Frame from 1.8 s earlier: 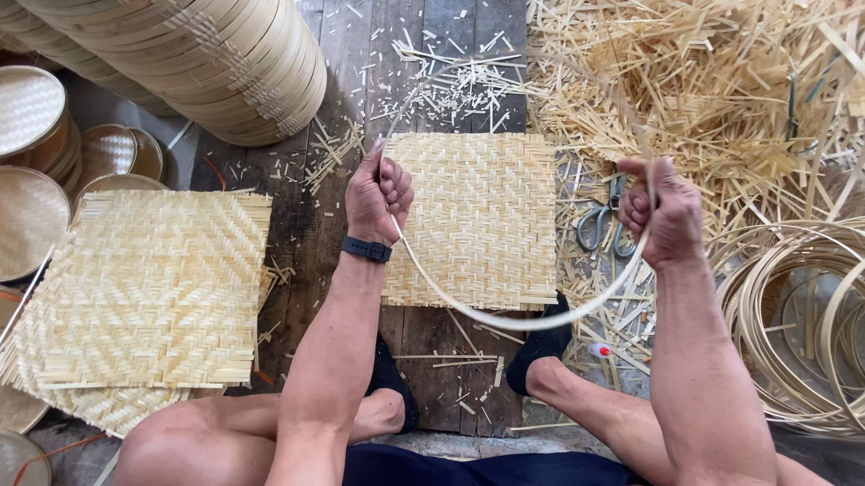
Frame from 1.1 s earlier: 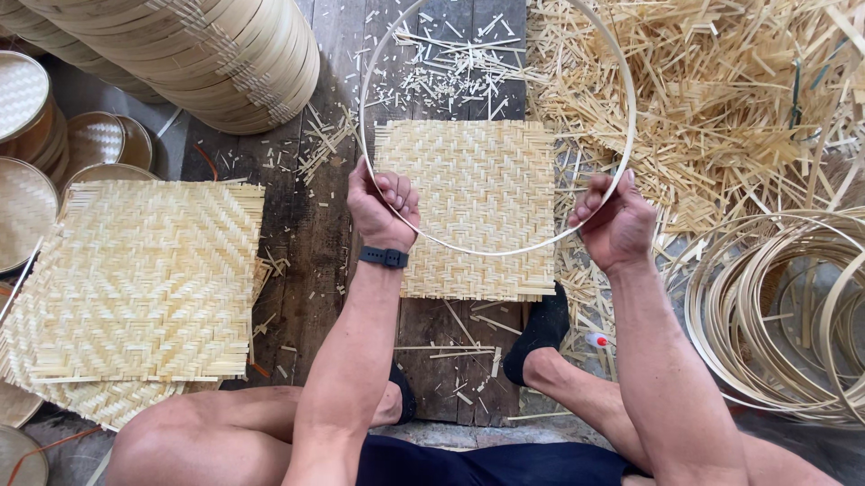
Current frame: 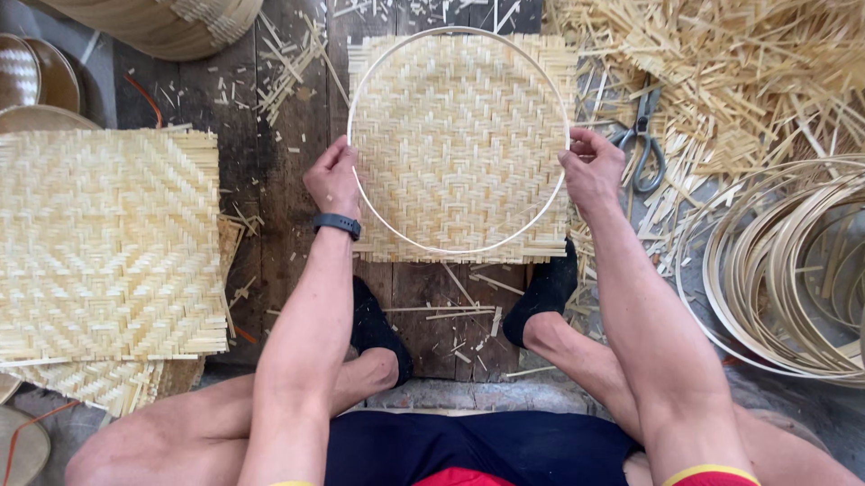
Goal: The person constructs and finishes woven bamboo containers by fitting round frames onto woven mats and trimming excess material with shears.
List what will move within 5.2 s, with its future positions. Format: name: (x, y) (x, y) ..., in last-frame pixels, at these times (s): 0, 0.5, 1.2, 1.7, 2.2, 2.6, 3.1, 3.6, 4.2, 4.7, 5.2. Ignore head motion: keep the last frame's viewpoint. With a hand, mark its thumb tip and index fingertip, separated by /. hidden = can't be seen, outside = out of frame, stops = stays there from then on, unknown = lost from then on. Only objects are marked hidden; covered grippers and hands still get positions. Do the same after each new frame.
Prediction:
thin bamboo hoop: (458, 140) (457, 146) (463, 148) (461, 151) (473, 141) (469, 144) (471, 144) (464, 141) (467, 155) (459, 160) (461, 162)
woven bamboo mat: (459, 147) (459, 147) (459, 147) (459, 147) (473, 128) (475, 128) (479, 126) (473, 115) (474, 134) (469, 143) (471, 147)
left hand: (351, 143)/(342, 132) (359, 168)/(350, 151) (365, 169)/(358, 163) (363, 171)/(357, 167) (467, 64)/(458, 34) (468, 46)/(463, 50) (471, 45)/(472, 38) (473, 49)/(471, 57) (503, 47)/(477, 70) (506, 53)/(474, 79) (500, 49)/(472, 72)
right hand: (560, 152)/(568, 132) (556, 160)/(563, 149) (561, 162)/(567, 154) (562, 167)/(565, 162) (450, 251)/(452, 192) (430, 259)/(447, 198) (415, 235)/(432, 204) (501, 55)/(512, 22) (550, 87)/(548, 125) (531, 85)/(533, 116) (554, 89)/(548, 126)

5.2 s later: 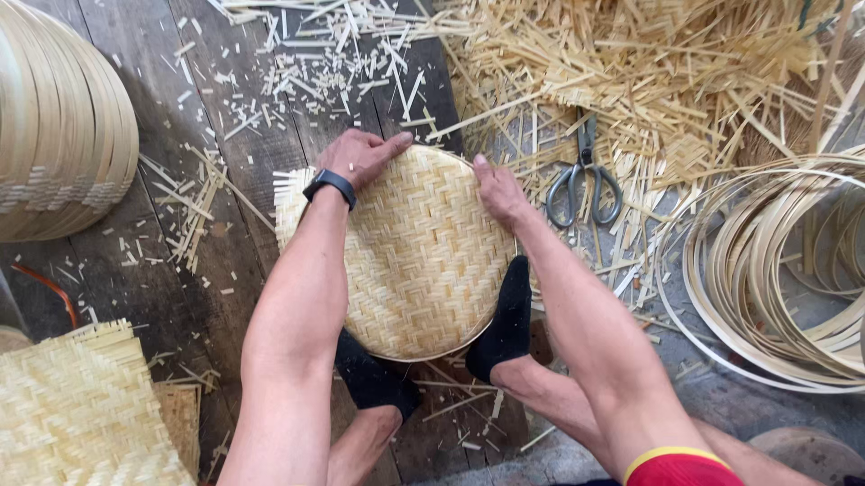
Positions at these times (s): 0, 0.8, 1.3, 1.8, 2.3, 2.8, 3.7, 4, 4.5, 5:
thin bamboo hoop: (406, 254) (413, 256) (412, 255) (412, 251) (413, 244) (415, 246) (405, 223) (413, 226) (422, 256) (424, 247)
woven bamboo mat: (408, 252) (411, 256) (411, 256) (412, 252) (414, 240) (416, 241) (406, 221) (412, 216) (422, 255) (424, 246)
round wooden mold with two cleats: hidden hidden hidden hidden hidden hidden hidden (404, 190) (422, 256) (424, 247)
left hand: (410, 138)/(389, 159) (320, 151)/(311, 142) (295, 200)/(306, 209) (321, 221)/(313, 233) (322, 226)/(314, 252) (312, 238)/(285, 255) (279, 234)/(295, 241) (235, 237)/(264, 237) (355, 266)/(329, 276) (339, 227)/(317, 219)
right hand: (481, 153)/(487, 180) (330, 147)/(352, 162) (313, 172)/(344, 186) (313, 176)/(348, 188) (398, 360)/(384, 301) (418, 349)/(407, 314) (504, 163)/(485, 177) (569, 155)/(530, 157) (497, 241)/(505, 225) (495, 231)/(506, 222)

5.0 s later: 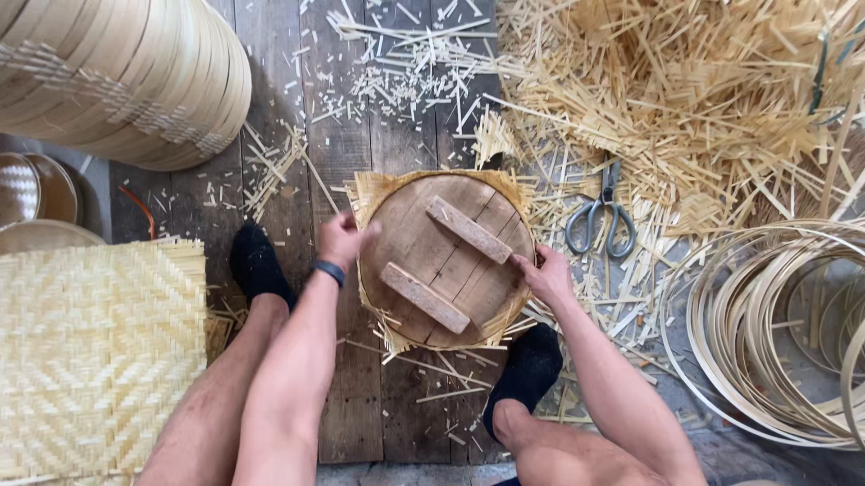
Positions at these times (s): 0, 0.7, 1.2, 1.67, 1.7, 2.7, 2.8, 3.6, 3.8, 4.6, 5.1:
thin bamboo hoop: (447, 259) (444, 261) (448, 268) (447, 266) (449, 267) (444, 253) (442, 252) (445, 261) (444, 264) (444, 267) (431, 267)
woven bamboo mat: (447, 259) (444, 261) (448, 268) (447, 266) (449, 267) (444, 253) (442, 252) (445, 261) (444, 264) (444, 267) (431, 267)
round wooden mold with two cleats: (447, 259) (444, 263) (450, 270) (449, 268) (450, 269) (442, 252) (440, 252) (444, 261) (444, 264) (444, 267) (431, 267)
metal shears: (604, 208) (604, 208) (604, 208) (604, 208) (604, 208) (546, 246) (550, 250) (536, 230) (550, 245) (530, 226) (521, 223)
left hand: (378, 226)/(360, 217) (397, 205)/(385, 194) (471, 211)/(465, 183) (472, 204)/(454, 159) (473, 203)/(448, 154) (484, 278)/(474, 225) (479, 280)/(472, 227) (473, 302)/(483, 251) (463, 311)/(484, 265) (450, 320)/(481, 278) (439, 205)/(375, 254)
right hand: (514, 256)/(525, 251) (513, 256)/(535, 242) (500, 240)/(522, 241) (533, 234)/(550, 227) (547, 230)/(560, 226) (543, 260)/(569, 252) (556, 261)/(574, 264) (544, 242)/(566, 232) (564, 258)/(577, 256) (544, 229)/(559, 222) (541, 241)/(556, 222)

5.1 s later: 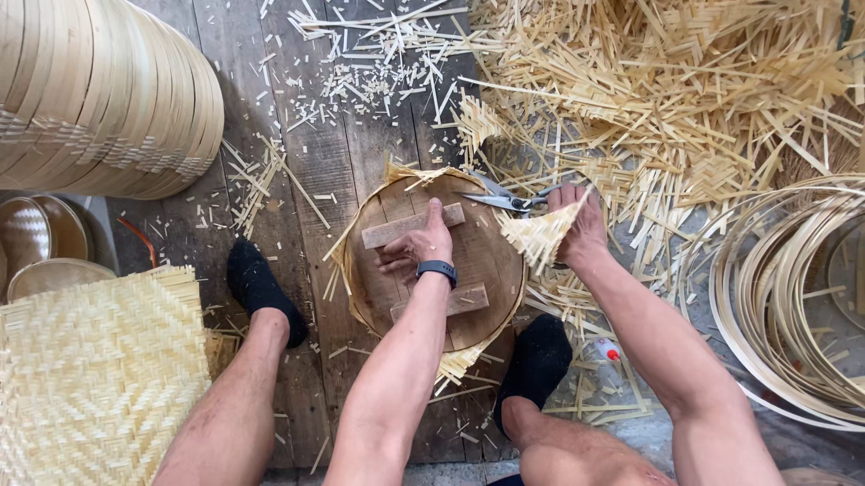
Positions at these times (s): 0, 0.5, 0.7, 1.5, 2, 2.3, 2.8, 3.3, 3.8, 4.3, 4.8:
metal shears: (524, 205) (562, 211) (568, 231) (556, 218) (542, 215) (515, 202) (517, 204) (526, 203) (534, 207) (537, 202) (528, 203)
left hand: (435, 198)/(379, 255) (472, 215)/(397, 241) (474, 214)/(397, 241) (491, 242)/(407, 224) (502, 265)/(425, 218) (500, 272)/(427, 218) (494, 297)/(447, 223) (478, 306)/(464, 234) (455, 314)/(476, 255) (439, 322)/(473, 272) (445, 209)/(381, 250)
right hand: (548, 221)/(562, 199) (586, 225)/(598, 212) (575, 252)/(608, 243) (554, 229)/(585, 229) (565, 231)/(591, 229) (554, 193)/(552, 194) (540, 199)/(560, 201) (542, 203)/(563, 213) (554, 205)/(562, 205) (545, 212)/(569, 213) (547, 201)/(565, 205)

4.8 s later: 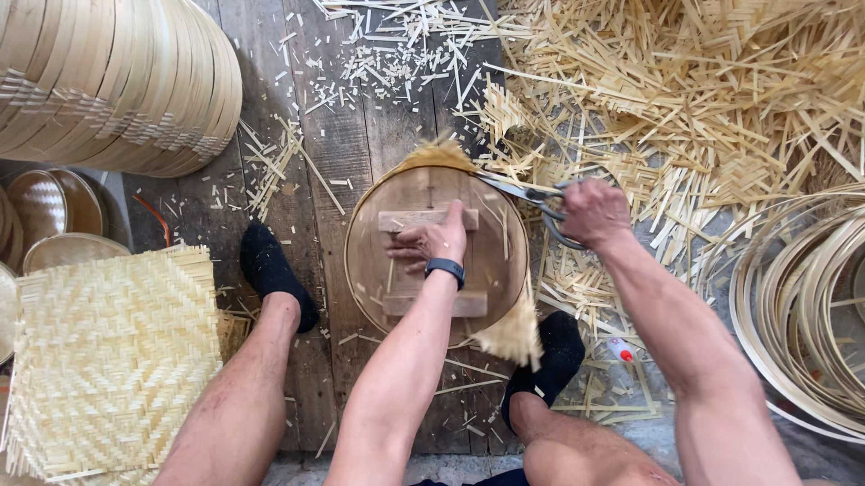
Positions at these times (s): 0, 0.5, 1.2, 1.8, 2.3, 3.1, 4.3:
metal shears: (543, 200) (550, 208) (540, 209) (529, 201) (527, 198) (635, 173) (635, 173)
left hand: (458, 202)/(392, 240) (481, 221)/(398, 224) (494, 248)/(416, 214) (496, 272)/(428, 214) (492, 295)/(449, 220) (499, 178)/(490, 175) (375, 205)/(367, 205)
right hand: (563, 198)/(581, 203) (570, 208)/(581, 210) (535, 216)/(566, 195) (548, 204)/(558, 192) (544, 204)/(557, 194) (542, 243)/(551, 235) (522, 270)/(524, 272)

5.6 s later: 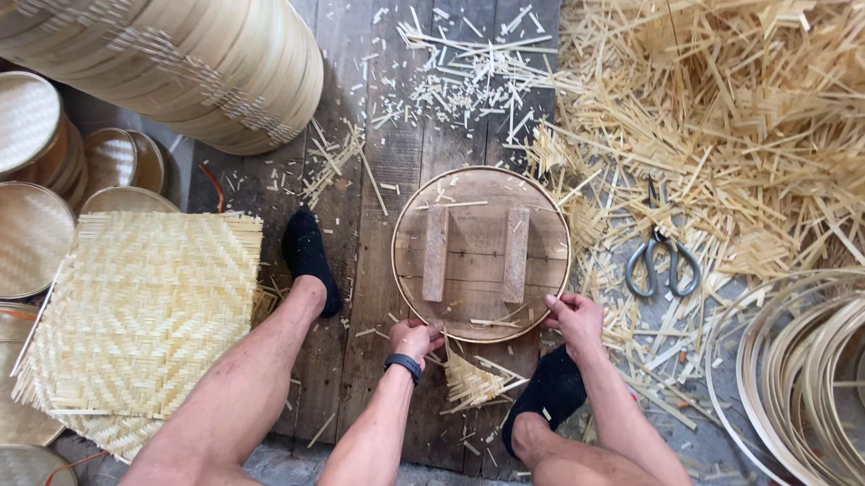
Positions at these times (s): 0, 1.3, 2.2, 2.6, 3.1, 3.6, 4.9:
thin bamboo hoop: (481, 254) (426, 188) (473, 239) (489, 223) (504, 174) outside outside
woven bamboo mat: (481, 254) (426, 191) (473, 239) (489, 223) (504, 174) outside outside
round wooden mold with two cleats: (481, 255) (565, 305) hidden hidden (487, 231) stops
left hand: (435, 321)/(426, 319) (336, 166)/(346, 166) (529, 261)/(509, 233) (508, 326)/(517, 299) (426, 246)/(434, 233) outside outside
right hand: (549, 298)/(552, 300) (625, 306)/(582, 284) (546, 336)/(551, 343) (548, 335)/(551, 339) (551, 329)/(556, 340) (552, 328)/(556, 333) (558, 327)/(561, 327)

